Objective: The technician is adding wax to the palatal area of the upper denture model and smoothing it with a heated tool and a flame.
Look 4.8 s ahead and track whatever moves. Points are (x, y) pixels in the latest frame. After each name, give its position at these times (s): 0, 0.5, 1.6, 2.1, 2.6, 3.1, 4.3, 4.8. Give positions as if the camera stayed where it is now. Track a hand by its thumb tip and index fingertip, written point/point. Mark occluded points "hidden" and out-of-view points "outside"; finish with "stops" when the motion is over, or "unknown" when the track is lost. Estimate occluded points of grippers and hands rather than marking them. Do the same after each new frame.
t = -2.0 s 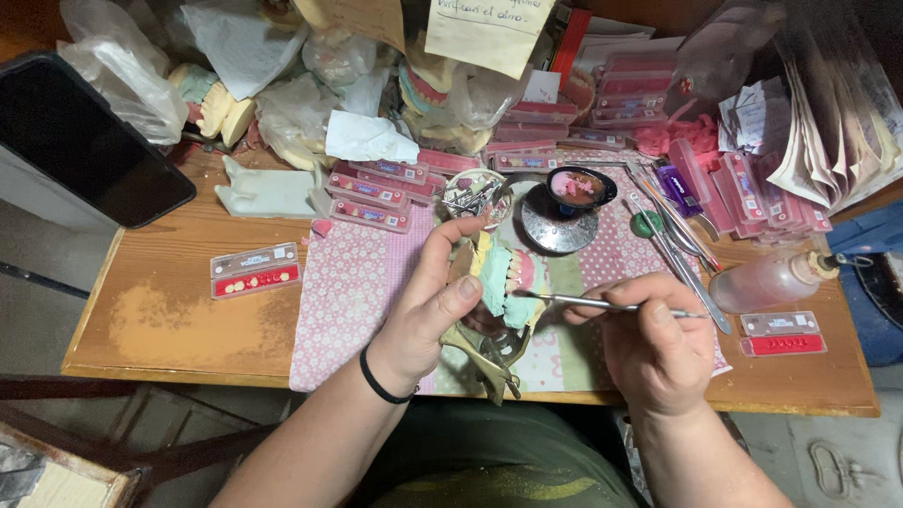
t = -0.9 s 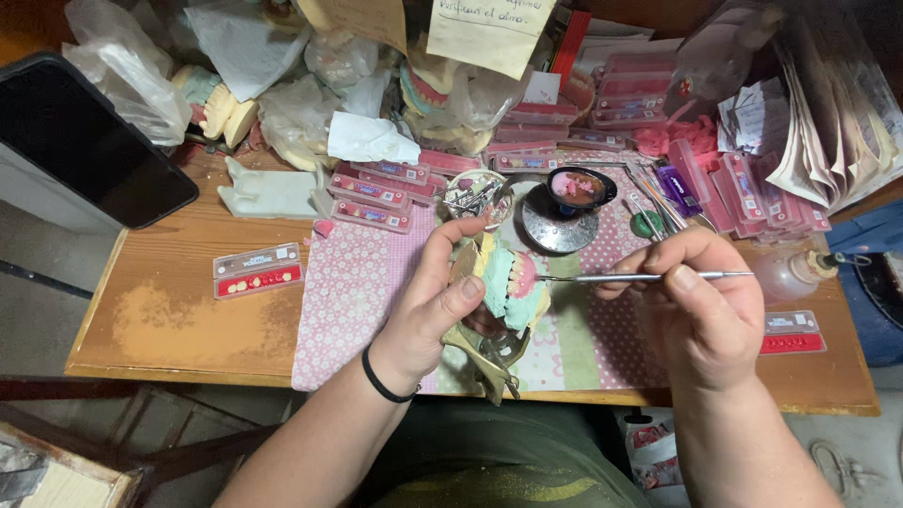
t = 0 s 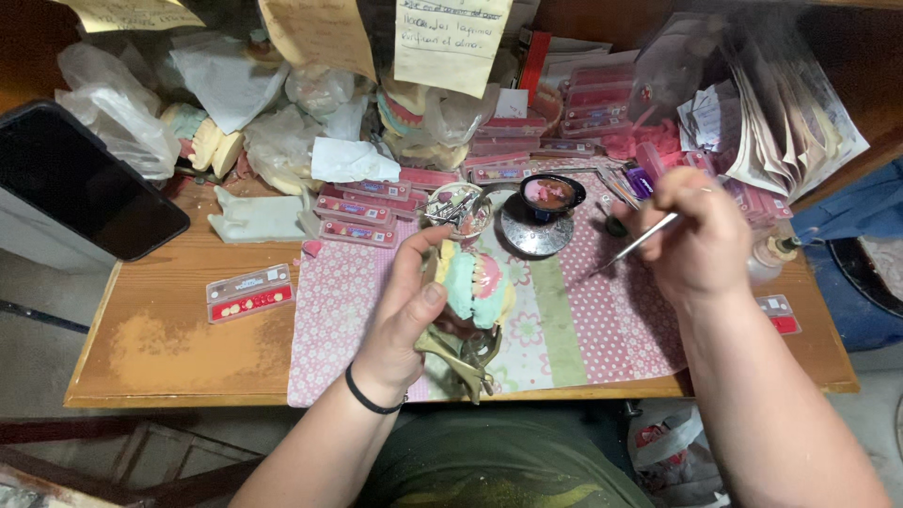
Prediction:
upper denture model with pink wax on brass articulator arm: (491, 289) (487, 287) (485, 284) (479, 282) (479, 282) (483, 280) (434, 289) (438, 289)
lower green dental cast on brass articulator frame: (456, 282) (452, 282) (450, 279) (444, 279) (446, 279) (449, 277) (456, 333) (461, 329)
metal wax carving tool: (635, 244) (631, 247) (623, 278) (603, 280) (599, 281) (600, 278) (616, 288) (616, 288)
round metal alcohol burner: (535, 229) (542, 238) (535, 261) stops
left hand: (441, 293)/(449, 231) (436, 287)/(443, 233) (439, 292)/(438, 235) (430, 289)/(430, 229) (433, 292)/(430, 231) (437, 290)/(433, 232) (472, 348)/(386, 278) (466, 358)/(415, 267)
right hand: (679, 190)/(666, 202) (655, 204)/(636, 215) (634, 289)/(628, 278) (614, 290)/(613, 270) (618, 287)/(623, 262) (620, 284)/(626, 258) (468, 362)/(452, 295) (513, 352)/(513, 297)

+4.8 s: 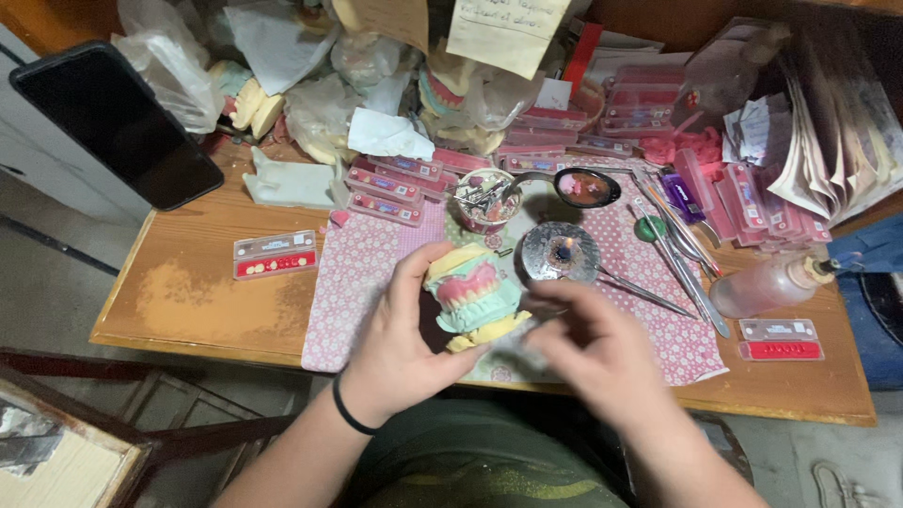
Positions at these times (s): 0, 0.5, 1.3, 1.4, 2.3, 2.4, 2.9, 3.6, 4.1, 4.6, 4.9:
upper denture model with pink wax on brass articulator arm: (463, 274) (469, 279) (463, 262) (466, 261) (495, 274) (493, 272) (490, 275) stops
metal wax carving tool: (645, 294) (640, 281) (690, 267) (693, 261) (700, 233) (675, 247) (594, 285) (588, 292) stops
left hand: (482, 345)/(443, 248) (479, 349)/(460, 253) (460, 347)/(461, 241) (463, 348)/(462, 241) (482, 352)/(488, 247) stops
right hand: (529, 345)/(534, 291) (664, 297)/(640, 276) (677, 256)/(669, 242) (701, 251)/(673, 237) (700, 222)/(677, 220) (688, 242)/(658, 236) (614, 293)/(586, 280) (607, 299)/(580, 285) (604, 305)/(577, 294) stops

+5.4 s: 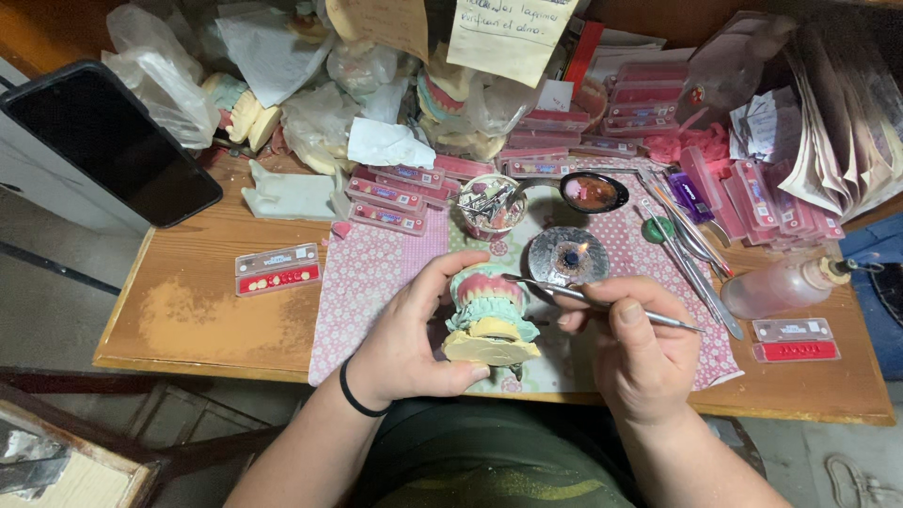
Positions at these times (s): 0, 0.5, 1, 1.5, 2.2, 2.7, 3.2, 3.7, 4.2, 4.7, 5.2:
upper denture model with pink wax on brass articulator arm: (488, 282) (487, 283) (488, 286) (487, 284) (486, 285) (484, 279) (468, 268) (470, 278) (464, 289) stops
lower green dental cast on brass articulator frame: (491, 325) (491, 325) (492, 329) (492, 328) (492, 327) (488, 322) (485, 309) (483, 319) (473, 329) (472, 331) (461, 337)
metal wax carving tool: (604, 303) (590, 307) (584, 310) (596, 321) (589, 313) (647, 300) (702, 237) (712, 263) (645, 289) (631, 289) (649, 296)
left hand: (482, 367)/(483, 260) (485, 367)/(481, 255) (485, 369)/(482, 258) (485, 367)/(483, 257) (484, 368)/(481, 257) (481, 363)/(476, 254) (486, 349)/(443, 243) (479, 349)/(450, 253) (470, 347)/(453, 264) (469, 348)/(455, 268) (454, 373)/(428, 265)
right hand: (624, 306)/(593, 293) (605, 311)/(578, 300) (576, 313)/(552, 298) (596, 322)/(570, 306) (591, 319)/(564, 300) (644, 299)/(617, 286) (697, 230)/(691, 223) (705, 269)/(691, 255) (658, 300)/(656, 286) (641, 299)/(639, 287) (685, 288)/(700, 350)

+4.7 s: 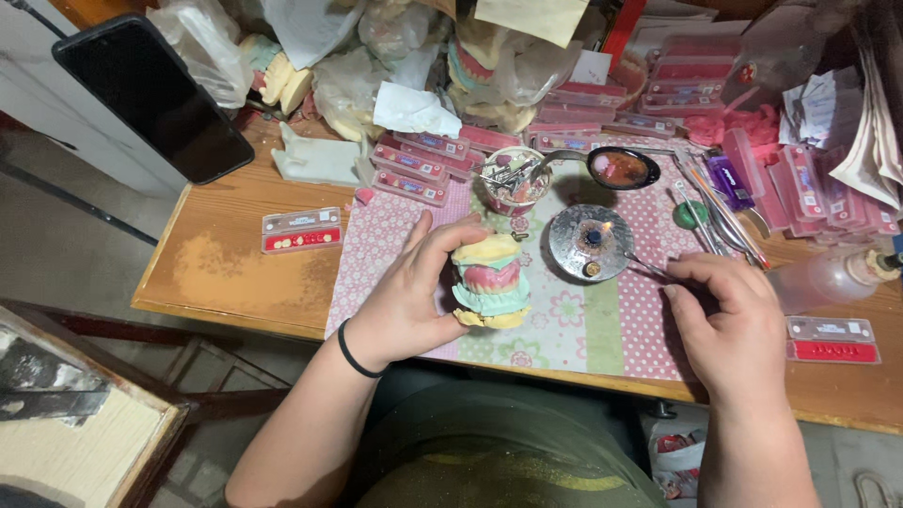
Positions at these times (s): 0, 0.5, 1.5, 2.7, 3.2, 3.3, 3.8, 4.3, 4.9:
upper denture model with pink wax on brass articulator arm: (488, 262) (488, 264) (488, 264) (488, 264) (488, 264) (488, 264) (488, 264) (488, 269) (456, 229)
metal wax carving tool: (663, 275) (683, 286) stops
small piece of pink wax: (364, 195) (364, 195) (364, 195) hidden (391, 264) (420, 282) (515, 309) (548, 311) (540, 313)
left hand: (489, 320)/(480, 237) (472, 343)/(453, 233) (259, 256)/(267, 218) (365, 200)/(366, 197) (379, 273)/(361, 258) (407, 295)/(387, 275) (457, 286)/(450, 262) (442, 275)/(510, 236) (462, 267)/(471, 193)
right hand: (673, 286)/(672, 273) (723, 276)/(733, 342) (329, 410)/(348, 365) (325, 360)/(346, 293) (421, 355)/(426, 328) (428, 334)/(446, 296) (512, 324)/(523, 301) (549, 333)/(549, 302) (541, 327)/(544, 304)

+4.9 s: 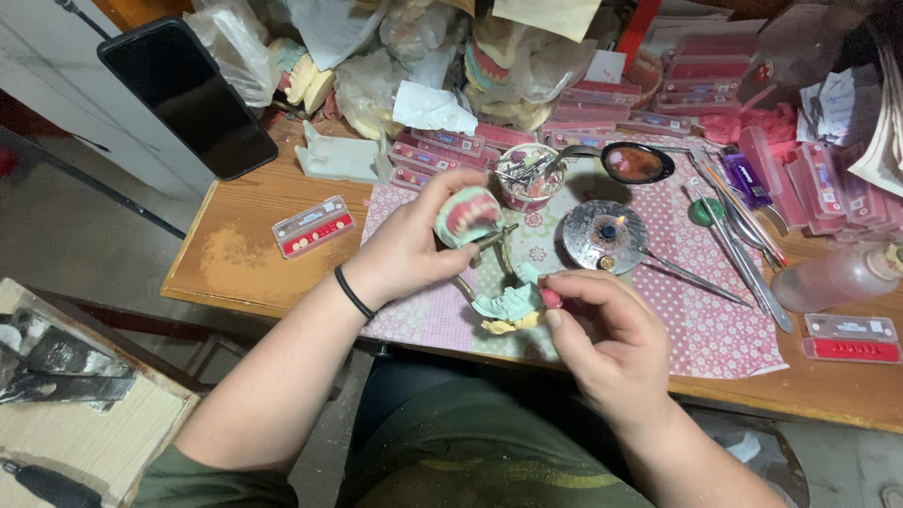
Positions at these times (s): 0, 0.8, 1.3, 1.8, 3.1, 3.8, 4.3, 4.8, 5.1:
upper denture model with pink wax on brass articulator arm: (468, 217) (434, 219) (286, 201) (344, 235) (208, 258) (473, 300) (499, 299) stops
lower green dental cast on brass articulator frame: (509, 305) (517, 304) (413, 303) (448, 357) (376, 255) (375, 247) stops
small piece of pink wax: (550, 298) hidden hidden hidden (494, 257) (494, 257) (494, 257) (496, 243) (506, 229)
left hand: (474, 254)/(484, 182) (458, 253)/(429, 191) (339, 230)/(288, 175) (385, 268)/(339, 195) (273, 268)/(205, 222) (482, 345)/(459, 275) (445, 329)/(470, 260) (491, 247)/(506, 241) (507, 247)/(525, 220)
right hand: (550, 310)/(554, 288) (551, 288)/(538, 271) (496, 271)/(483, 260) (461, 256)/(435, 267) (376, 186)/(387, 160) (549, 331)/(553, 309) (571, 324)/(576, 307) (570, 324)/(577, 302) (572, 309)/(583, 292)

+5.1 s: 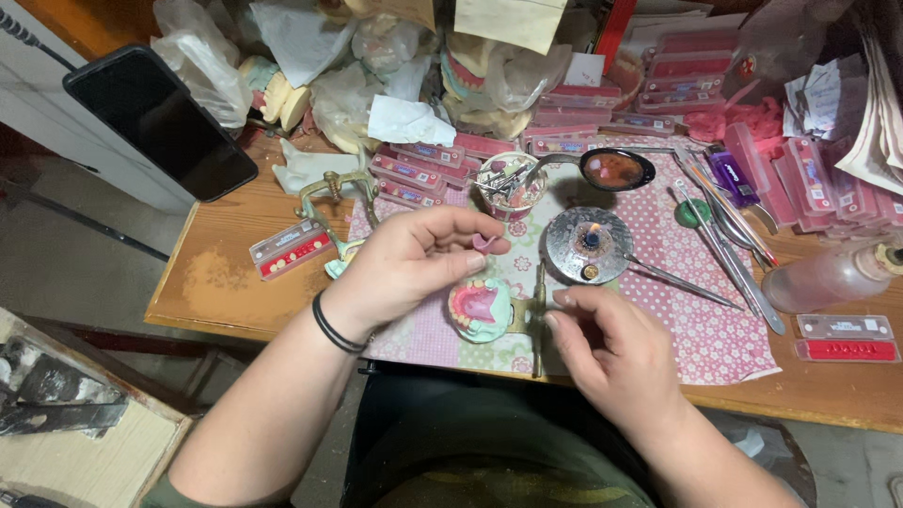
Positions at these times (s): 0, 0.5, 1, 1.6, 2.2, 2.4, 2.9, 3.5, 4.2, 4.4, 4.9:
upper denture model with pink wax on brass articulator arm: (481, 308) (481, 308) (481, 308) (481, 308) (477, 310) (473, 307) (476, 309) (466, 326) (469, 324) (471, 318) (470, 311)
small piece of pink wax: (483, 243) (501, 270) (506, 267) (500, 296) (494, 323) (487, 329) (484, 338) (479, 353) (481, 349) (483, 342) (480, 334)
left hand: (484, 262)/(502, 233) (500, 294)/(516, 262) (493, 279)/(498, 250) (488, 276)/(500, 235) (475, 361)/(488, 259) (486, 351)/(484, 254) (481, 353)/(483, 247) (472, 349)/(486, 284) (484, 357)/(486, 283) (477, 349)/(486, 276) (473, 335)/(484, 267)
right hand: (555, 320)/(566, 302) (504, 275)/(508, 260) (501, 276)/(513, 256) (497, 287)/(497, 275) (498, 330)/(502, 316) (482, 337)/(498, 333) (478, 349)/(493, 338) (479, 365)/(487, 347) (485, 373)/(502, 349) (486, 360)/(502, 338) (480, 344)/(487, 326)

